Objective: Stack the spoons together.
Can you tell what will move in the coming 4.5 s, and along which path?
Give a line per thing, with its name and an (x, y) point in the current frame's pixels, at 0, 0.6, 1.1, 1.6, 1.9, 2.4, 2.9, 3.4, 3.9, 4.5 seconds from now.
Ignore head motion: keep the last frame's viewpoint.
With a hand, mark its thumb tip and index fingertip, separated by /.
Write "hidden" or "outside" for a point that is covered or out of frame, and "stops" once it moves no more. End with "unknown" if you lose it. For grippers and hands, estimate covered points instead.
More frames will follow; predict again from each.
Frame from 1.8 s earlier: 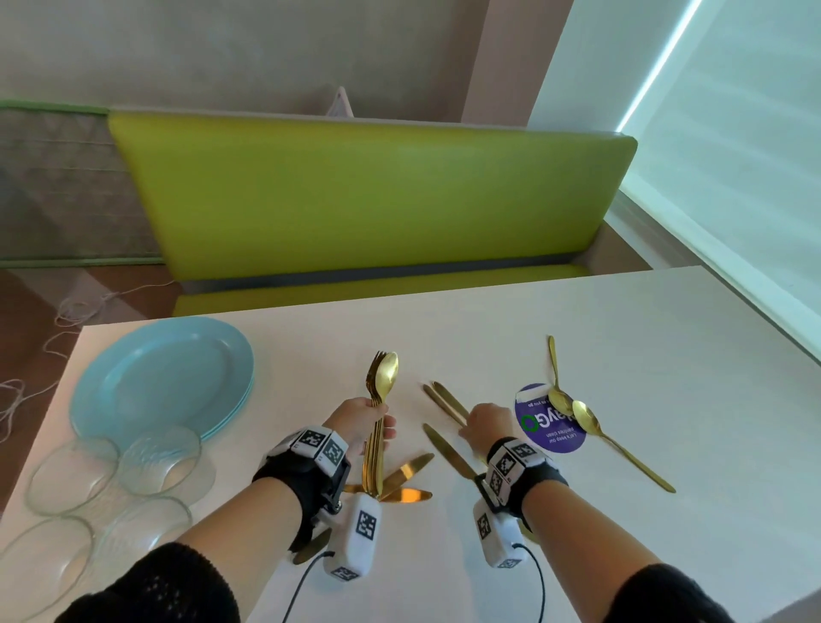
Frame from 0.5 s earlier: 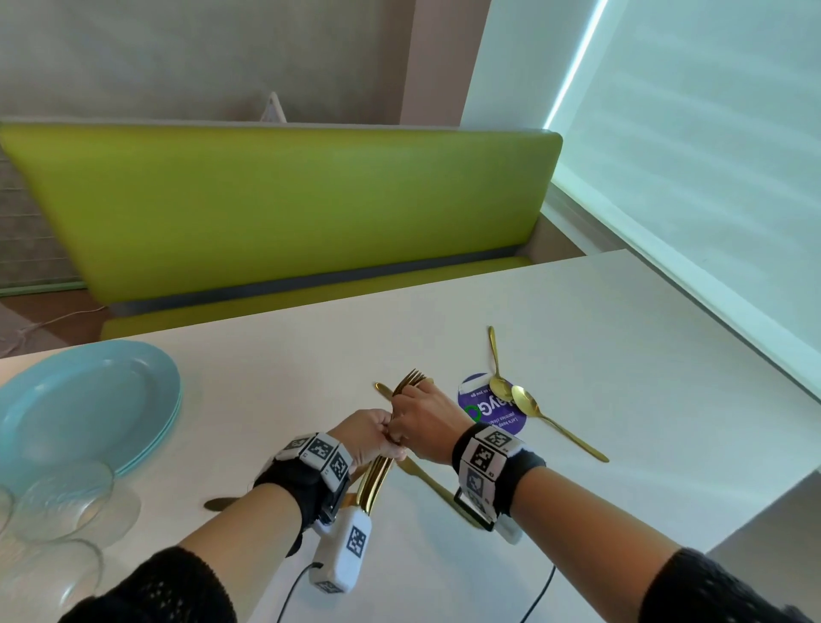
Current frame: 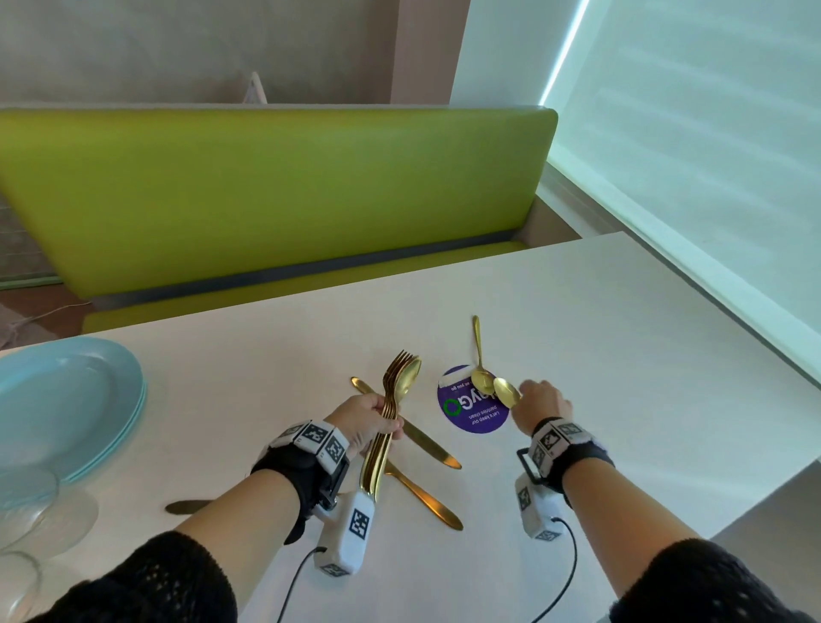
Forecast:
bunch of gold spoons and forks: (386, 421) (404, 410) (403, 401) (398, 404) (382, 397) (369, 389) (363, 380) (317, 458) outside outside
gold spoon: (516, 399) (537, 404) (427, 401) (405, 401) hidden hidden hidden hidden hidden hidden
gold spoon: (480, 356) (480, 356) (480, 356) (480, 356) (480, 356) (481, 347) (449, 350) (344, 491) hidden hidden
left hand: (400, 424)/(402, 415) (412, 409)/(415, 403) (416, 399)/(418, 397) (411, 391)/(414, 396) (388, 384)/(395, 388) (377, 381)/(383, 382) (372, 381)/(375, 374) (335, 484)/(341, 458) outside outside
right hand: (521, 400)/(518, 394) (548, 409)/(540, 409) (424, 404)/(424, 405) (404, 404)/(405, 405) (452, 362)/(449, 370) (480, 358)/(488, 369) (460, 355)/(464, 356) (380, 487)/(368, 483) outside outside

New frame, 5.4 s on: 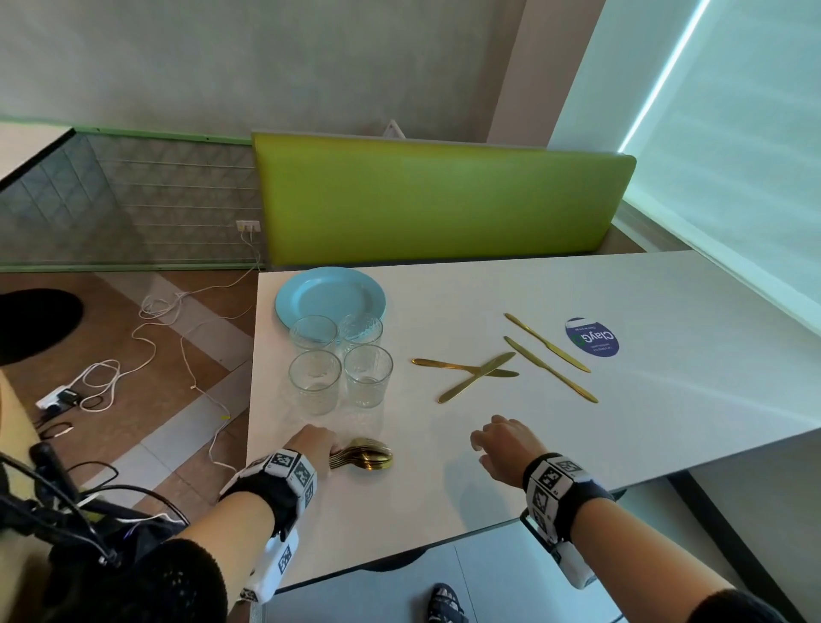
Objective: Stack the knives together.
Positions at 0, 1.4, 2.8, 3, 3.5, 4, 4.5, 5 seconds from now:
gold knife: (476, 376) (478, 376) (516, 358) (531, 369) (543, 380) (510, 347) (493, 353) hidden
gold knife: (463, 367) (463, 367) (485, 364) (466, 366) (471, 361) (500, 326) (503, 333) (478, 326)
left hand: (323, 467)/(332, 456) (463, 376)/(458, 370) (487, 357)/(478, 357) (450, 358)/(454, 362) (453, 357)/(451, 362) (498, 337)/(503, 338) (503, 349)/(517, 342) (477, 333)/(486, 333)
right hand: (480, 446)/(474, 436) (544, 386)/(538, 381) (515, 348)/(519, 356) (530, 355)/(535, 363) (543, 366)/(547, 373) (514, 333)/(519, 340) (499, 338)/(508, 342) (558, 367)/(559, 367)

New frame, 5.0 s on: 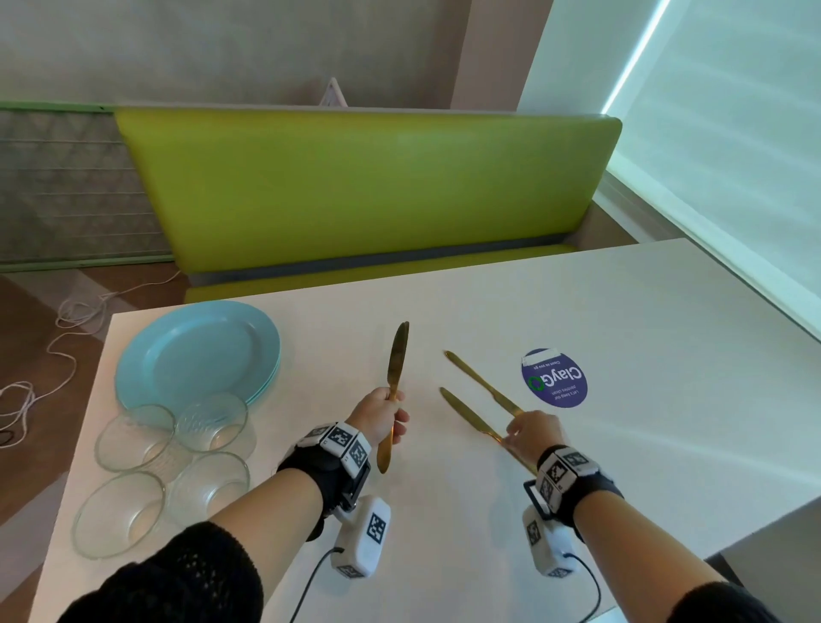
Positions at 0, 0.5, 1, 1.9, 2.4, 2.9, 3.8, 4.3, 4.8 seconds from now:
gold knife: (391, 396) (398, 401) (405, 404) (409, 392) (395, 393) (395, 392) outside outside outside
gold knife: (494, 434) (499, 443) (450, 406) (428, 384) hidden hidden hidden hidden hidden
gold knife: (494, 392) (494, 392) (494, 392) (494, 392) (481, 377) (474, 383) hidden hidden hidden
left hand: (393, 401)/(406, 400) (399, 403)/(411, 404) (409, 402)/(418, 405) (406, 391)/(423, 394) (398, 394)/(411, 394) (394, 407)/(395, 390) outside outside outside
right hand: (505, 437)/(507, 432) (495, 454)/(513, 458) (439, 419)/(445, 423) (423, 391)/(426, 395) (478, 374)/(486, 377) (484, 384)/(481, 379) outside outside outside

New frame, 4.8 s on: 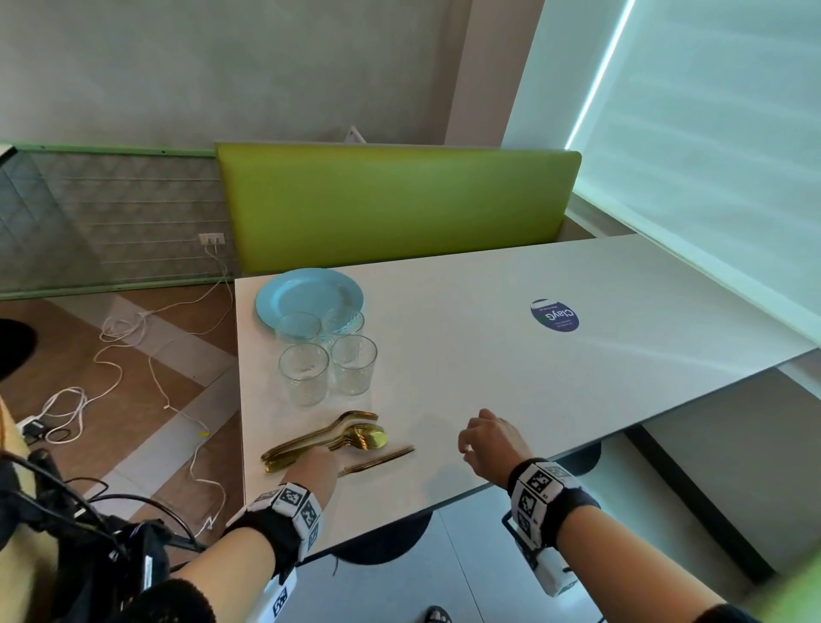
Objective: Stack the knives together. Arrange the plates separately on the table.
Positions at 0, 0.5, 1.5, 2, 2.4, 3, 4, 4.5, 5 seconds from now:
light blue plate: (309, 302) (309, 302) (309, 302) (309, 302) (310, 305) (346, 233) (496, 289) (557, 352) (520, 390)
light blue plate: hidden hidden hidden hidden hidden hidden (427, 292) (405, 281) (400, 288)
left hand: (325, 466)/(325, 463) (339, 446)/(333, 445) (318, 264)/(312, 265) (265, 315)/(252, 311) (266, 328)/(257, 323) (300, 237)/(296, 230) (412, 267)/(405, 282) (367, 266)/(351, 275) (359, 279)/(345, 285)
right hand: (462, 444)/(456, 443) (462, 435)/(456, 432) (397, 318)/(402, 315) (359, 307)/(375, 300) (349, 313)/(361, 301) (386, 253)/(400, 236) (549, 318)/(553, 307) (582, 382)/(588, 375) (533, 422)/(538, 419)

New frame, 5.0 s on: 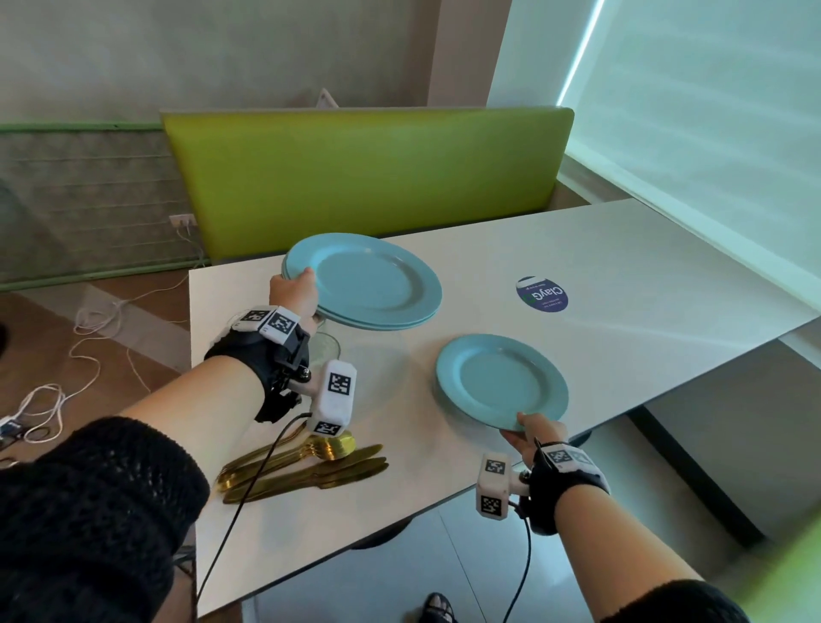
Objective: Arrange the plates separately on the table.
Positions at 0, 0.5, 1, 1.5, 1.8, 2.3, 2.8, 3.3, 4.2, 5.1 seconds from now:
light blue plate: (362, 279) (362, 287) (364, 294) (454, 307) (501, 298) (623, 293) (648, 335) (638, 333) stops
light blue plate: hidden hidden hidden hidden hidden (503, 280) (488, 277) (490, 280) (507, 280) (488, 264)
left hand: (311, 271)/(299, 277) (309, 276)/(300, 285) (310, 278)/(301, 288) (402, 281)/(396, 285) (448, 260)/(444, 278) (479, 245)/(464, 261) (466, 247)/(450, 263) (470, 249)/(455, 265) (484, 246)/(475, 260) (344, 213)/(344, 228)
right hand: (515, 419)/(521, 414) (500, 415)/(512, 411) (507, 407)/(528, 416) (518, 323)/(519, 329) (564, 322)/(569, 319) (678, 310)/(673, 307) (681, 349)/(672, 353) (658, 345)/(662, 356) (638, 321)/(647, 335) (532, 264)/(529, 265)

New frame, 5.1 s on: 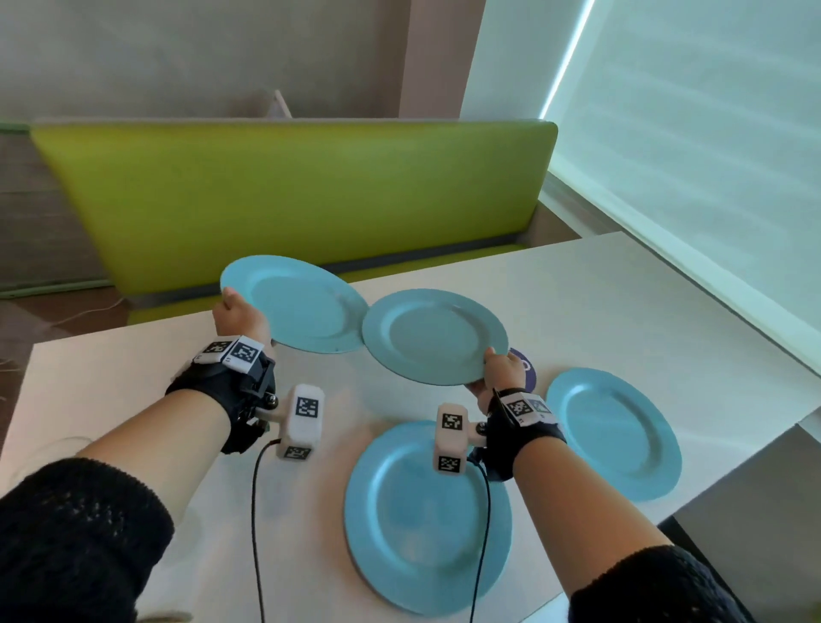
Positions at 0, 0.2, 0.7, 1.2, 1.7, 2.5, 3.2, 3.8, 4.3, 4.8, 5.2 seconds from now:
light blue plate: (435, 337) (422, 351) (373, 353) (363, 344) stops
light blue plate: (295, 303) (266, 298) (247, 303) (239, 308) (263, 308) (426, 305) (514, 311) (510, 301) stops
left hand: (220, 288)/(231, 300) (187, 291)/(198, 300) (156, 298)/(173, 303) (148, 301)/(165, 306) (178, 298)/(193, 304) (353, 286)/(360, 300) (379, 289)/(390, 304) (379, 292)/(391, 309) (382, 301)/(390, 319) (378, 376)/(384, 391) (302, 596)/(289, 612)
right hand: (484, 351)/(482, 348) (464, 360)/(467, 356) (393, 371)/(400, 376) (374, 359)/(389, 368) (382, 350)/(401, 361) (478, 332)/(472, 327) (530, 328)/(531, 337) (525, 309)/(530, 326) (523, 312)/(523, 328) (520, 399)/(522, 406) (425, 542)/(423, 558)

